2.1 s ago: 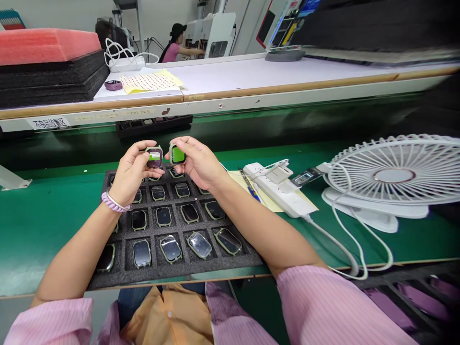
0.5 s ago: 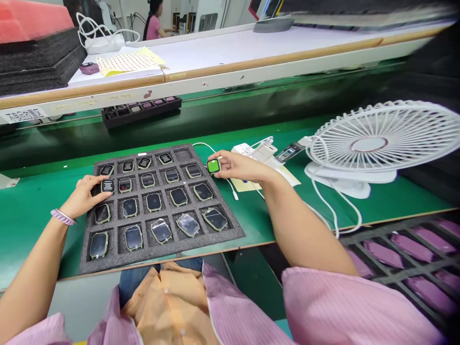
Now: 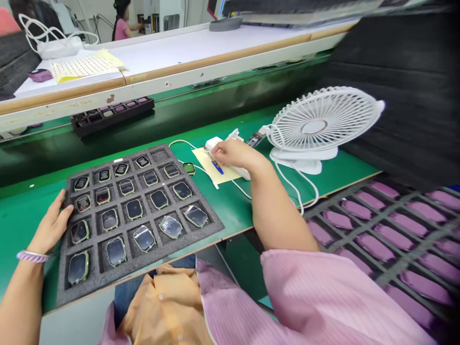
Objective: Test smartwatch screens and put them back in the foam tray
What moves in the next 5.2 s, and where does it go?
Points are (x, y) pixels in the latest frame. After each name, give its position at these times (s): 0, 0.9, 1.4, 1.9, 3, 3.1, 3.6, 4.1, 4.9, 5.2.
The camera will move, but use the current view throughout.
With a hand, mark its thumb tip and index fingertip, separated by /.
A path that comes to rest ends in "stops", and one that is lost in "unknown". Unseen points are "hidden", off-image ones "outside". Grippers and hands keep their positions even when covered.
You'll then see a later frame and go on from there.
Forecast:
blue pen: (215, 163) (213, 151) (239, 174) (256, 160) (243, 147) (243, 148) (244, 148) (243, 147) (233, 181) (230, 172)
yellow paper sheet: (219, 168) (219, 168) (216, 167) (223, 183) stops
left hand: (71, 203)/(62, 190) (196, 266)/(209, 251) (253, 213)/(240, 196) (251, 229)/(222, 194) (213, 220)/(218, 200) stops
right hand: (215, 155)/(210, 157) (196, 149)/(198, 148) (232, 168)/(232, 167) (239, 165)/(244, 159) (208, 168)/(216, 165) (212, 168)/(217, 165) (215, 169)/(217, 167) (216, 166)/(218, 166) (213, 171)/(209, 175) (213, 172)/(211, 174)

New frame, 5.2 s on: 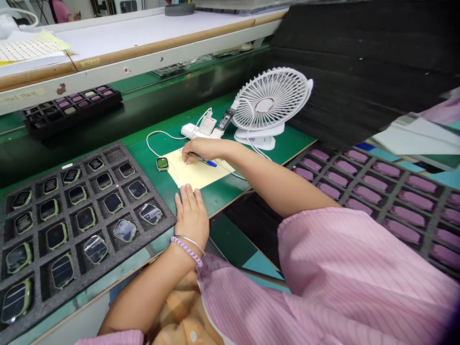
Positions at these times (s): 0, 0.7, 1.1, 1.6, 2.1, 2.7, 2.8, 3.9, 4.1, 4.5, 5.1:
green-cased smartwatch: (162, 164) (162, 164) (162, 164) (162, 164) (162, 164) (162, 164) (162, 164) (133, 175) (104, 183) (52, 174) (75, 163)
blue pen: (202, 159) (200, 153) (206, 149) (178, 154) (186, 153) (191, 162) (189, 164) (165, 210) (147, 198) (161, 179) hidden
left hand: (194, 208)/(196, 188) (194, 208)/(196, 188) (195, 208)/(196, 188) (195, 208)/(196, 188) (196, 208)/(197, 189) (196, 208)/(197, 189) (196, 208)/(197, 189) (101, 174)/(118, 161) (71, 163)/(95, 171) (13, 162)/(38, 159) (49, 169)/(58, 144)
right hand: (188, 162)/(186, 163) (186, 164)/(185, 162) (185, 162)/(188, 160) (170, 162)/(167, 165) (159, 147)/(159, 151) (162, 148)/(161, 155) (161, 151)/(161, 158) (123, 194)/(131, 191) (102, 189)/(102, 173) (161, 163)/(145, 172) (131, 160)/(134, 167)

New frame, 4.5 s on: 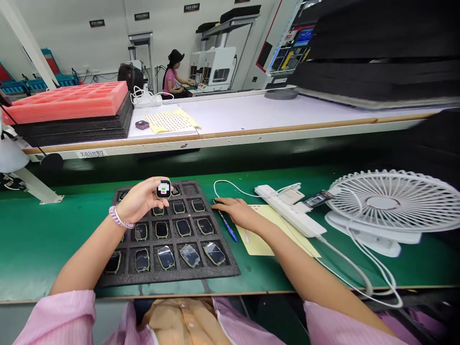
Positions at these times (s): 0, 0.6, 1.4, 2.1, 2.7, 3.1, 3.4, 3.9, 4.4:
green-cased smartwatch: (163, 189) (175, 184) (169, 184) (165, 182) stops
left hand: (164, 181)/(169, 180) (175, 190)/(177, 173) (174, 184)/(171, 176) (171, 185)/(167, 174) (173, 182)/(167, 170) (169, 188)/(166, 168) (172, 184)/(166, 169) (173, 177)/(166, 170) (173, 186)/(167, 168)
right hand: (232, 209)/(211, 208) (207, 196)/(204, 201) (207, 195)/(208, 202) stops

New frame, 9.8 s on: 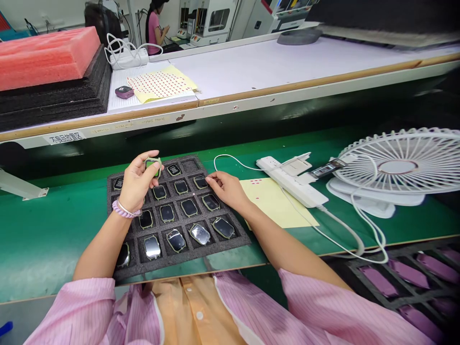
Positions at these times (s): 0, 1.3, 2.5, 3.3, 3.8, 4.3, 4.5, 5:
green-cased smartwatch: (153, 168) (155, 164) (142, 165) (102, 143) hidden hidden hidden hidden
left hand: (164, 163)/(157, 152) (159, 171)/(153, 148) (151, 170)/(138, 148) (111, 141)/(98, 122) (20, 67)/(6, 63) (11, 74)/(16, 71) (85, 132)/(79, 118) (123, 185)/(125, 183)

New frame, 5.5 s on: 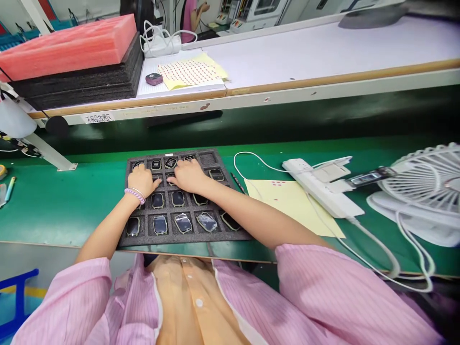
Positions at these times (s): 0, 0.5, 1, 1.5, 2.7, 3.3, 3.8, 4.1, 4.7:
green-cased smartwatch: (157, 169) (161, 154) (163, 164) stops
left hand: (160, 180)/(151, 177) (167, 153)/(162, 151) (172, 167)/(167, 159) (168, 166)/(163, 161) stops
right hand: (167, 176)/(175, 174) (172, 155)/(175, 157) (174, 163)/(174, 160) (175, 169)/(171, 159) (178, 166)/(170, 156) stops

